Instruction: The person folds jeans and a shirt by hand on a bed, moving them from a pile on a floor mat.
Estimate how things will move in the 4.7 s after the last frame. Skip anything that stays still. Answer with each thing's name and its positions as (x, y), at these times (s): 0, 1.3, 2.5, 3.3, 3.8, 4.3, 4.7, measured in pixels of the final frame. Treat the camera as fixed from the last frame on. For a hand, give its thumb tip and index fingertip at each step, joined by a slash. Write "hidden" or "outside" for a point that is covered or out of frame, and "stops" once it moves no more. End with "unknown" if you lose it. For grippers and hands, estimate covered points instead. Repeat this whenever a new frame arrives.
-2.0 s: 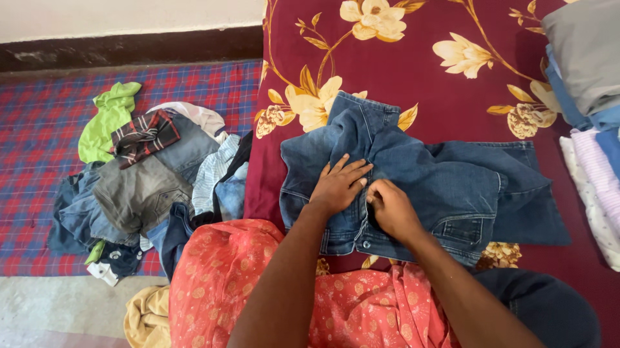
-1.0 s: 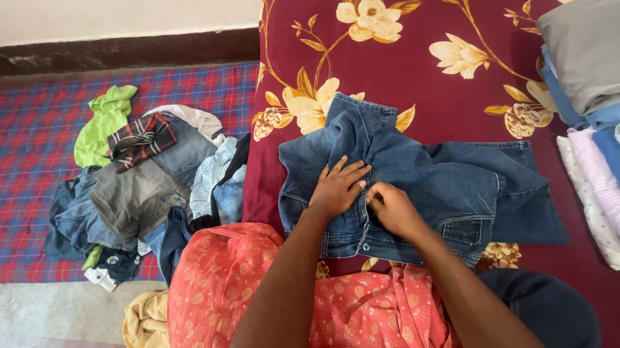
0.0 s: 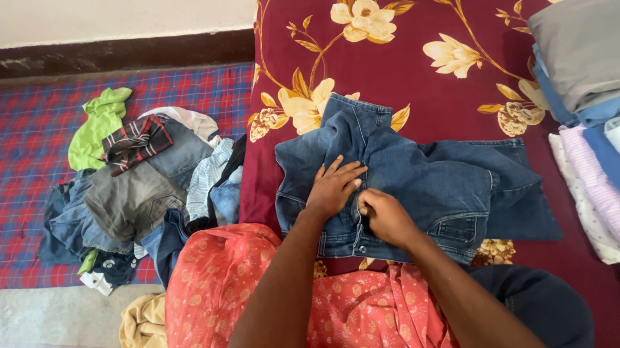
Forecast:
dark blue jeans: (400, 184) (398, 203) (404, 209) (388, 206) (398, 215) (440, 217) hidden
left hand: (358, 183)/(365, 169) (378, 244)/(380, 240) (305, 234)/(285, 210) (306, 266)/(314, 251) (300, 270)/(308, 250) (295, 82)/(288, 53) unknown
right hand: (364, 209)/(366, 208) (384, 255)/(376, 249) (420, 233)/(425, 218) (387, 287)/(382, 264) (398, 269)/(400, 259) (606, 60)/(602, 16) unknown

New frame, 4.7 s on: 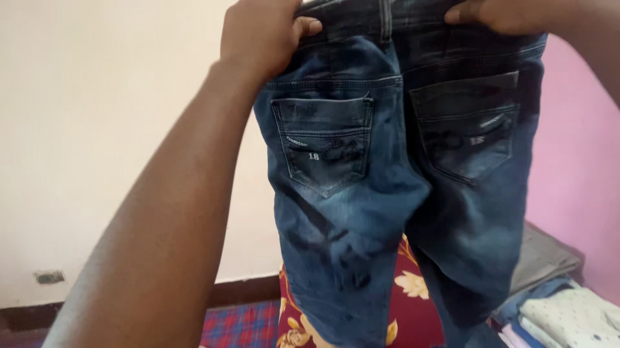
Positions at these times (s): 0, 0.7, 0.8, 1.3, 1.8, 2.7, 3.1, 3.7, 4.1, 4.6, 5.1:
dark blue jeans: (392, 164) (386, 210) (382, 216) (390, 196) (408, 94) (402, 158) (365, 282) (387, 342) (386, 278) (385, 251) (380, 275)
left hand: (318, 31)/(299, 27) (364, 110)/(380, 123) (353, 99)/(371, 116) (356, 114)/(295, 76) outside (344, 113)/(348, 126) (320, 207)/(330, 207) (346, 288)/(344, 273) (339, 175)/(340, 179) (336, 165)/(339, 171) (335, 193)/(336, 198)
right hand: (449, 23)/(467, 19) (365, 98)/(380, 117) (363, 94)/(370, 112) (393, 82)/(379, 79) outside (430, 23)/(429, 8) (399, 104)/(400, 98) (451, 249)/(428, 253) (424, 172)/(415, 176) (427, 160)/(423, 159) (400, 196)/(399, 197)

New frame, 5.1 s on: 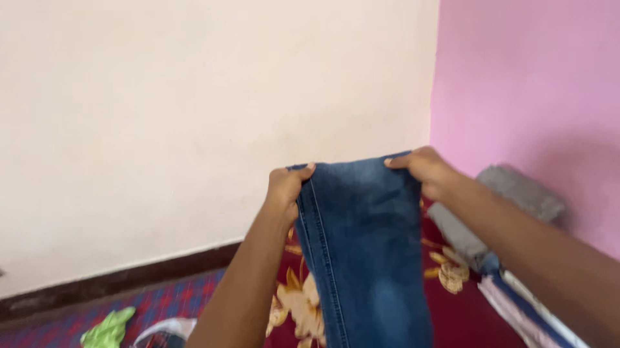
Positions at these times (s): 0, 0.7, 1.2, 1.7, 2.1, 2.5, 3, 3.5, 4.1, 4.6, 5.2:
dark blue jeans: (366, 246) (353, 239) (359, 312) (362, 331) (360, 304) (350, 285) (349, 290) (348, 286) (355, 281) (352, 283) (355, 269)
left hand: (313, 162)/(315, 167) (319, 269)/(320, 267) outside outside (337, 285)/(330, 278) (340, 257)/(333, 242) (337, 266)/(329, 252) (345, 243)/(337, 245) (359, 233)/(351, 235) (344, 258)/(339, 247) (362, 246)/(351, 231)
right hand: (385, 160)/(385, 161) (391, 259)/(388, 255) outside outside (382, 287)/(385, 279) (376, 289)/(384, 278) (374, 290)/(382, 278) (369, 292)/(378, 293) (375, 286)/(382, 286) (376, 285)/(381, 290) (377, 280)/(384, 268)

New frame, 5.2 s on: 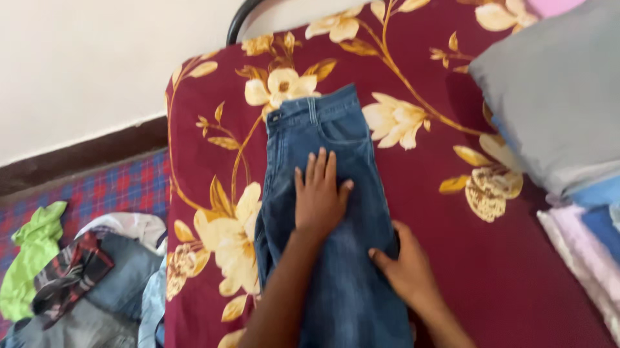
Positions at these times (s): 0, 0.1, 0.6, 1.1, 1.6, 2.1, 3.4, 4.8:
dark blue jeans: (334, 227) (333, 223) (333, 246) (317, 285) outside outside outside outside
left hand: (351, 184)/(332, 154) (357, 228)/(338, 196) (350, 311)/(332, 272) outside outside outside outside/(275, 289) outside
right hand: (373, 249)/(389, 221) (375, 248)/(387, 221) (378, 254)/(392, 237) (382, 315)/(404, 302) outside outside (388, 322)/(383, 295) outside/(366, 331)

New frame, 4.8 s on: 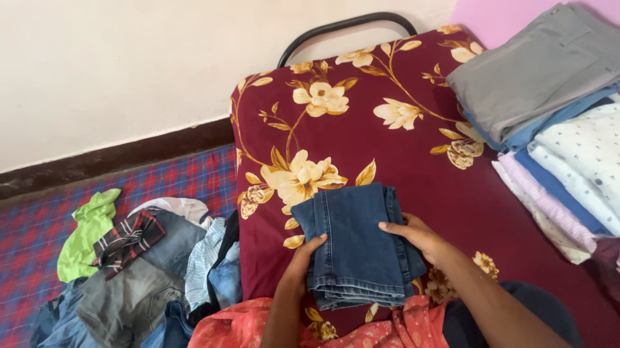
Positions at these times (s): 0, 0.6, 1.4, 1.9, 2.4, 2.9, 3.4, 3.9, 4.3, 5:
dark blue jeans: (356, 246) (360, 206) (358, 254) (371, 243) outside (571, 45) (591, 76) stops
left hand: (326, 237)/(329, 238) (306, 228)/(301, 207) (329, 277)/(311, 258) (332, 275)/(324, 250) (474, 41)/outside (414, 220)/(404, 200) (388, 268)/(385, 246) (376, 291)/(375, 281) (371, 295)/(372, 285) (220, 294)/(222, 293)
right hand: (382, 224)/(385, 222) (399, 204)/(395, 184) (379, 255)/(378, 236) (388, 257)/(377, 225) (565, 63)/(581, 41) (547, 109)/(578, 98) (373, 250)/(372, 248) (369, 262)/(370, 252) (371, 259)/(370, 255) (185, 265)/(180, 264)

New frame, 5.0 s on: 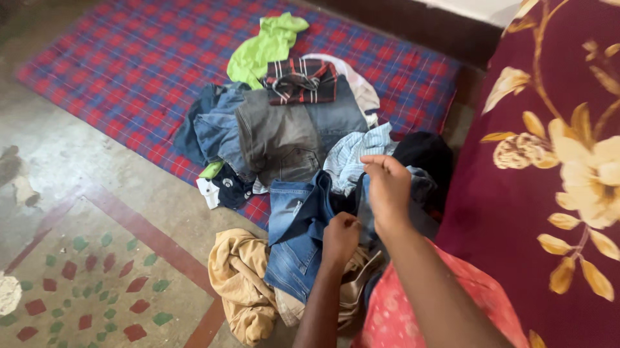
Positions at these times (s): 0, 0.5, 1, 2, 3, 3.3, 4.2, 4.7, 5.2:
light blue striped shirt: (355, 155) (355, 155) (346, 156) outside hidden outside hidden hidden outside
left hand: (359, 220)/(357, 218) (358, 198)/(353, 189) (343, 198)/(337, 201) outside unknown
right hand: (368, 172)/(362, 166) (366, 186)/(368, 179) (373, 181)/(374, 180) unknown

